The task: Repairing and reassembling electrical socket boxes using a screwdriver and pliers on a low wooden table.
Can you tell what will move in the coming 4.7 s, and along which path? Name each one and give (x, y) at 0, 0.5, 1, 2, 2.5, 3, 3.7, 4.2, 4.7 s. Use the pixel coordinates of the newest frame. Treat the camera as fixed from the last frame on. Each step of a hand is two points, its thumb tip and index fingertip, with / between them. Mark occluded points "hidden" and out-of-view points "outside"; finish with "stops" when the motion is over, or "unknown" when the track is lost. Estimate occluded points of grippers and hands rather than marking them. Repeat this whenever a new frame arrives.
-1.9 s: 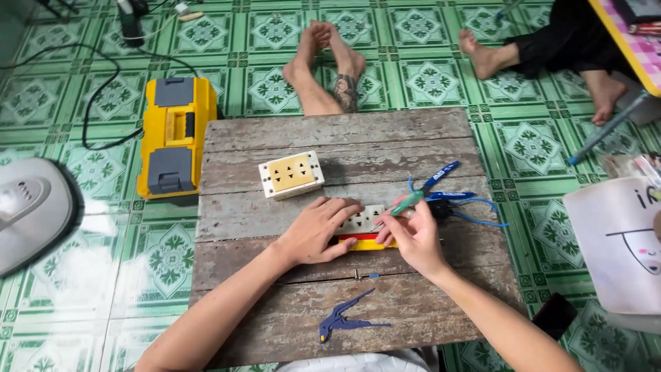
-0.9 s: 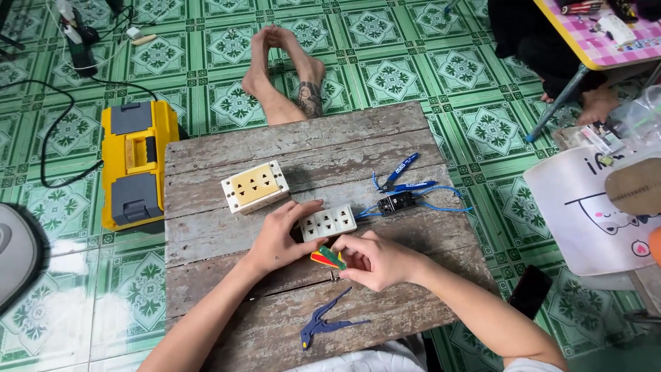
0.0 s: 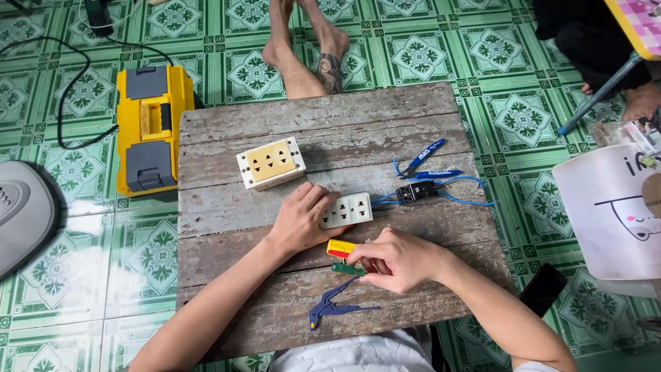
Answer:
small green screwdriver: (352, 270) (342, 264) (339, 268) (331, 265) (330, 256) (335, 229) (359, 188) (363, 183) (363, 183)
yellow and red screwdriver: (343, 250) (343, 250) (343, 250) (343, 250) (343, 250) (343, 250) (343, 250) (358, 174) (452, 108)
white socket strip: (346, 210) (336, 208) (334, 218) (333, 218) (331, 212) (337, 188) (344, 169) stops
left hand: (343, 225)/(335, 193) (341, 223)/(329, 197) (340, 235)/(330, 203) (335, 236)/(332, 203) (332, 229)/(332, 196) (336, 200)/(338, 171) (342, 179)/(344, 152) stops
right hand: (363, 282)/(354, 268) (359, 277)/(348, 261) (357, 283)/(347, 267) (349, 282)/(339, 264) (347, 272)/(338, 254) (351, 242)/(342, 226) (370, 192)/(362, 177) (365, 212)/(360, 192) (467, 144)/(467, 125)

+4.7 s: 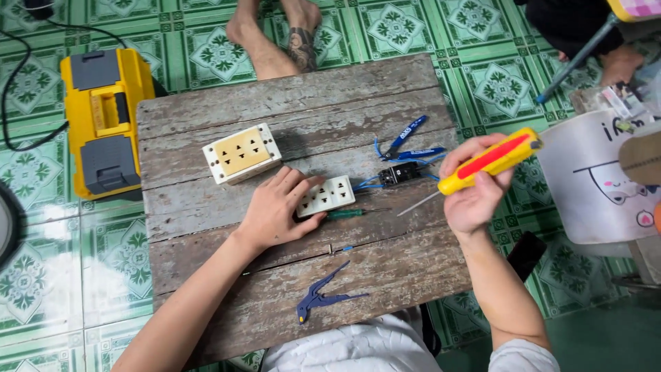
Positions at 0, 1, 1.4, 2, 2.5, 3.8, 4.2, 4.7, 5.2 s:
yellow and red screwdriver: (481, 165) (413, 183) (439, 177) (419, 180) (420, 174) (348, 178) (340, 200) (277, 177) (296, 162)
left hand: (322, 215)/(321, 178) (330, 258)/(328, 250) (325, 250)/(337, 243) (310, 252)/(321, 239) (361, 254)/(356, 239) (285, 190)/(292, 183) (288, 189)/(291, 181) (297, 193)/(295, 180) (299, 196)/(296, 184)
right hand: (483, 172)/(480, 142) (410, 190)/(415, 159) (426, 177)/(430, 147) (424, 186)/(429, 153) (426, 179)/(430, 152) (374, 162)/(383, 140) (352, 188)/(372, 161) (313, 179)/(316, 147) (316, 174)/(327, 138)

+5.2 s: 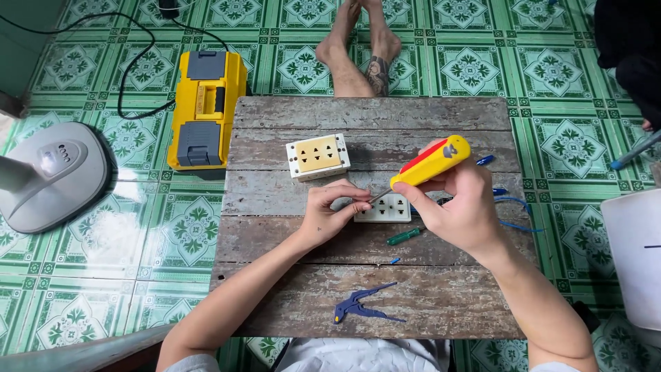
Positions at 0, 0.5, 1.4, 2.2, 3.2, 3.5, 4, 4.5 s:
yellow and red screwdriver: (428, 165) (402, 173) (395, 163) (370, 188) (405, 161) (375, 187) (414, 159) (452, 189)
white socket strip: (383, 209) (381, 211) (370, 209) (367, 209) (372, 209) (369, 212) (372, 210) (375, 208)
left hand: (367, 206)/(368, 194) (369, 211)/(374, 196) (372, 228)/(374, 189) stops
right hand: (400, 187)/(419, 157) (384, 195)/(400, 166) (375, 200)/(376, 192) (372, 204)/(375, 201) (378, 200)/(372, 191) (373, 206)/(367, 195) (380, 201)/(374, 187) (394, 187)/(387, 171)

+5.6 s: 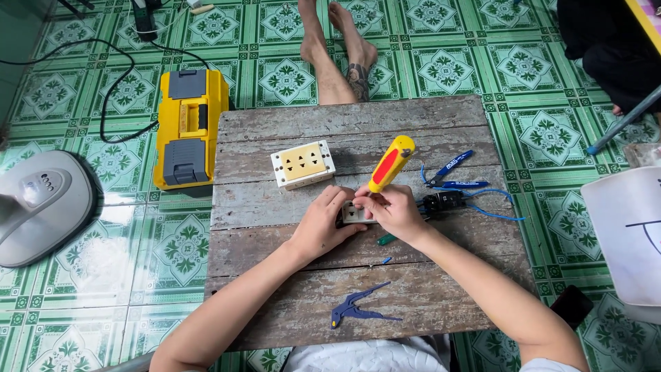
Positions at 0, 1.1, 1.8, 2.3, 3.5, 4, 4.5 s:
yellow and red screwdriver: (389, 166) (390, 171) (374, 178) (381, 164) (383, 160) (362, 163) (373, 178)
left hand: (362, 231)/(355, 199) (363, 231)/(356, 200) (364, 231)/(356, 200) (363, 228)/(355, 189) (367, 229)/(353, 176) stops

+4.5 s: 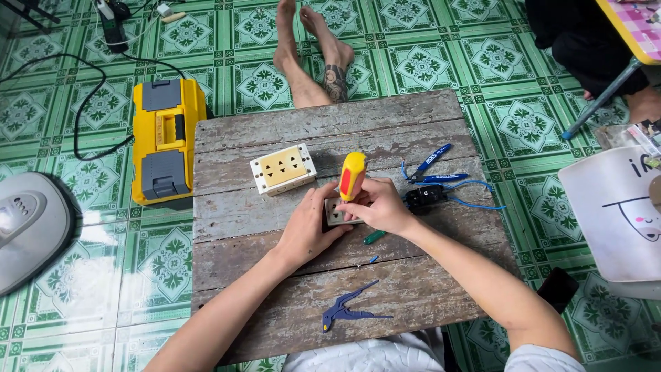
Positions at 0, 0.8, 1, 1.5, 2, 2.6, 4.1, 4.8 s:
yellow and red screwdriver: (352, 178) (351, 166) (361, 167) (358, 174) (375, 157) (520, 223) (449, 191) (457, 181)
white socket strip: (342, 212) (343, 212) (342, 211) (343, 212) (341, 212) (352, 196) (337, 133) (337, 133)
socket box with yellow faceplate: (283, 168) (283, 168) (283, 168) (283, 168) (283, 168) (283, 168) (283, 168) (345, 204)
left hand: (348, 230)/(333, 181) (347, 230)/(336, 185) (348, 229)/(335, 184) (348, 231)/(334, 184) (350, 229)/(341, 185) (346, 217)/(356, 203) (362, 203)/(380, 159) (335, 251)/(344, 204)
right hand: (342, 208)/(344, 201) (346, 203)/(342, 199) (343, 203)/(345, 196) (344, 204)/(342, 201) (348, 199)/(346, 194) (450, 183)/(452, 173) (457, 174)/(450, 170) (442, 197)/(436, 194)

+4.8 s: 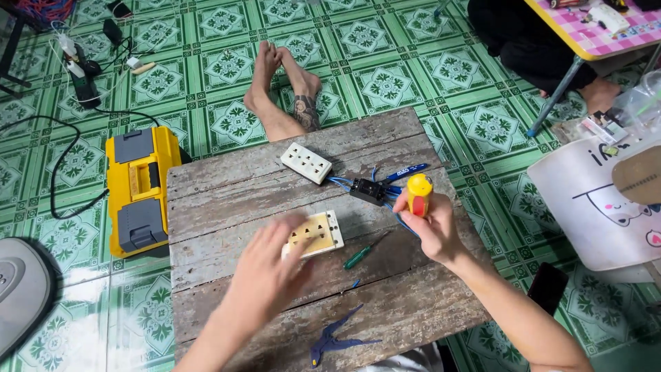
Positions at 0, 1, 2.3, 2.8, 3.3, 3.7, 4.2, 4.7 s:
yellow and red screwdriver: (418, 196) (413, 198) (346, 187) (311, 217) (348, 242) (337, 199) (334, 185) (357, 176)
socket box with yellow faceplate: (312, 235) (308, 236) (323, 236) (324, 238) (320, 233) (327, 239) stops
left hand: (309, 282)/(308, 236) (327, 264)/(331, 235) (340, 253)/(333, 218) (338, 254)/(329, 230) (332, 239)/(329, 226) (345, 250)/(328, 227) (346, 250)/(334, 219) (345, 249)/(333, 217)
right hand: (407, 213)/(401, 211) (401, 212)/(399, 212) (331, 213)/(328, 192) (329, 228)/(320, 206) (334, 241)/(331, 238) (327, 225)/(329, 218) (328, 223)/(326, 210) (331, 219)/(333, 209)

